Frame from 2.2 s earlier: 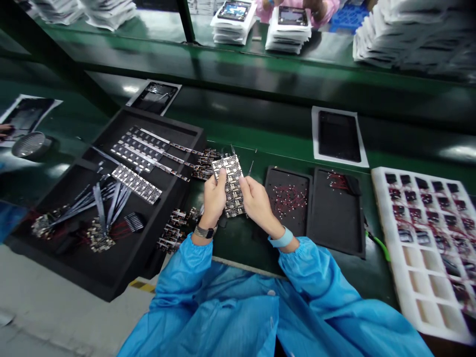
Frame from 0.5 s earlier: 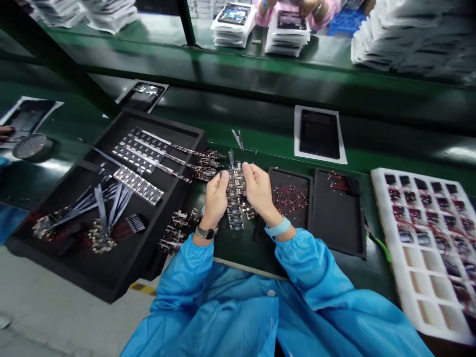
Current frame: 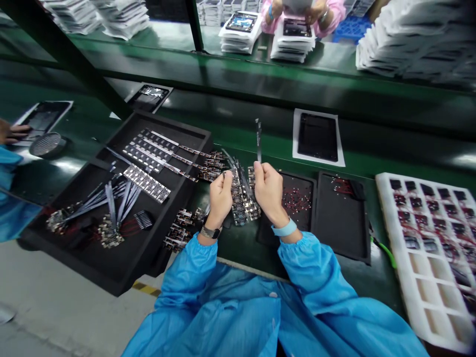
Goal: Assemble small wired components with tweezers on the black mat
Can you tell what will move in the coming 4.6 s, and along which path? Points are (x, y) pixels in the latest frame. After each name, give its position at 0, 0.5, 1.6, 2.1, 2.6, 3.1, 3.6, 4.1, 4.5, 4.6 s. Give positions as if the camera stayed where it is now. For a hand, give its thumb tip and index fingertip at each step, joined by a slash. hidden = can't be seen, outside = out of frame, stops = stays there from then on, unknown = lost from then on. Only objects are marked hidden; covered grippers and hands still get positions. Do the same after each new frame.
circuit board panel: (232, 180) (231, 190) (123, 173) (145, 184) (154, 184) stops
small circuit board with ribbon cable: (259, 154) (247, 183) (235, 181) stops
small circuit board with ribbon cable: hidden hidden hidden hidden (211, 198) (211, 198) (211, 198) (211, 202) (242, 172) (287, 140)
left hand: (232, 171)/(231, 188) (223, 167)/(224, 188) (85, 137)/(94, 157) (122, 187)/(129, 162) (135, 181)/(151, 169) (202, 238)/(221, 214) (196, 221)/(203, 215) (200, 215)/(201, 219) (233, 195)/(233, 199) (268, 162)/(268, 166)
right hand: (256, 162)/(261, 181) (245, 190)/(250, 194) (147, 174)/(150, 182) (169, 191)/(168, 192) (253, 172)/(250, 177) (358, 193)/(359, 191) (220, 227)/(225, 216) (224, 221)/(227, 221) (254, 205)/(254, 202) (278, 191)/(274, 182)

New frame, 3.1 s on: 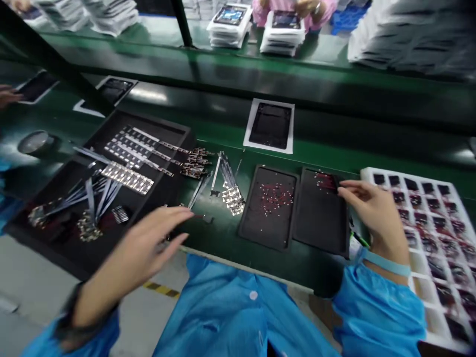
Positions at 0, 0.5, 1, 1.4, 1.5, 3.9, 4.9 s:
small circuit board with ribbon cable: (197, 191) (197, 191) (194, 197) (217, 166) (259, 134) hidden hidden
left hand: (173, 230)/(191, 207) (177, 215)/(185, 210) (180, 210)/(183, 213) (202, 188)/(204, 193) (235, 155)/(237, 159) unknown
right hand: (337, 187)/(339, 185) (201, 222)/(207, 211) (205, 216)/(208, 216) (229, 199)/(230, 196) (252, 184)/(251, 177) (314, 187)/(308, 189) unknown

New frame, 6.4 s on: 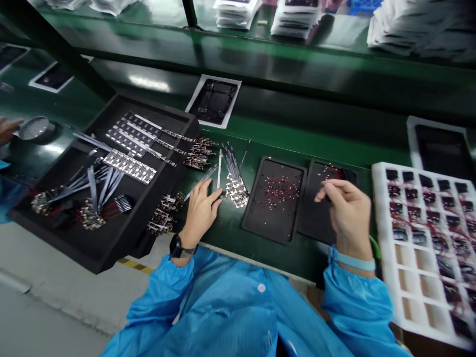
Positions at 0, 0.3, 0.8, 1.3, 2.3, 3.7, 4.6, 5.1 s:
small circuit board with ribbon cable: (219, 175) (215, 178) (231, 162) (274, 176) (276, 183) (278, 186) stops
left hand: (218, 199)/(222, 192) (208, 192)/(215, 189) (212, 161)/(204, 144) (271, 173)/(263, 168) (274, 181)/(266, 179) (276, 184)/(268, 183) stops
right hand: (324, 185)/(324, 184) (282, 188)/(280, 192) (269, 186)/(268, 189) (276, 186)/(273, 188) (274, 188)/(274, 193) (277, 190)/(275, 196) stops

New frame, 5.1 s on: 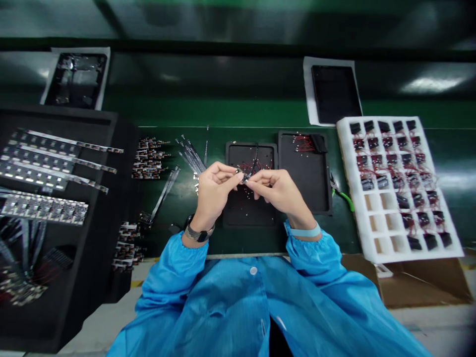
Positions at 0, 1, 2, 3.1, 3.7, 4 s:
small circuit board with ribbon cable: (248, 175) (247, 175) (245, 176) (245, 176) (237, 170) (208, 152)
left hand: (244, 174)/(235, 174) (245, 174)/(236, 174) (245, 175)/(233, 174) (243, 175)/(234, 174) (229, 168)/(218, 167) (196, 157)/(186, 157)
right hand: (245, 183)/(247, 188) (245, 182)/(248, 188) (245, 183)/(247, 185) (246, 182)/(246, 184) (250, 182)/(248, 175) (251, 197)/(249, 198)

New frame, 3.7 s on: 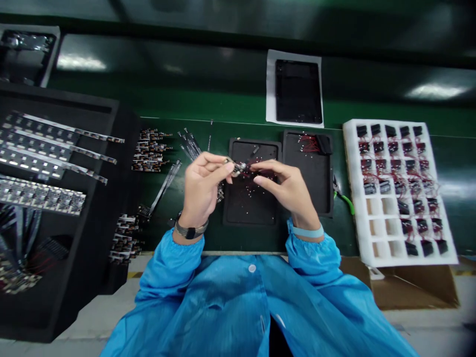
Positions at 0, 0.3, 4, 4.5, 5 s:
small circuit board with ribbon cable: (242, 168) (213, 147) hidden hidden (248, 261)
left hand: (234, 165)/(222, 163) (200, 151)/(189, 151) unknown
right hand: (253, 180)/(251, 173) (253, 195)/(250, 196) unknown

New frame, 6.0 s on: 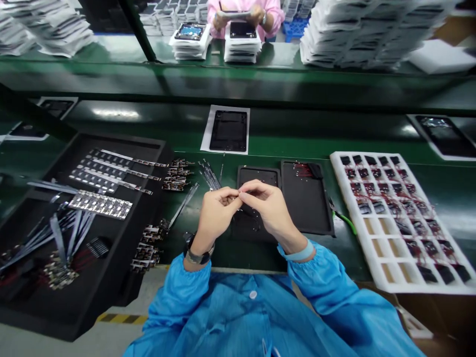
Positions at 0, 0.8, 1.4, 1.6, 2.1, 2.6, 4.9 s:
small circuit board with ribbon cable: (239, 201) (247, 203) (250, 211) (250, 211) (248, 212) (249, 214) hidden
left hand: (246, 197)/(245, 200) (244, 200)/(249, 194) (249, 206)/(251, 206) stops
right hand: (239, 195)/(241, 194) (252, 204)/(252, 207) (253, 212)/(253, 214) (251, 210)/(252, 212) (251, 212)/(251, 215) (251, 212)/(252, 215) (316, 175)/(322, 173)

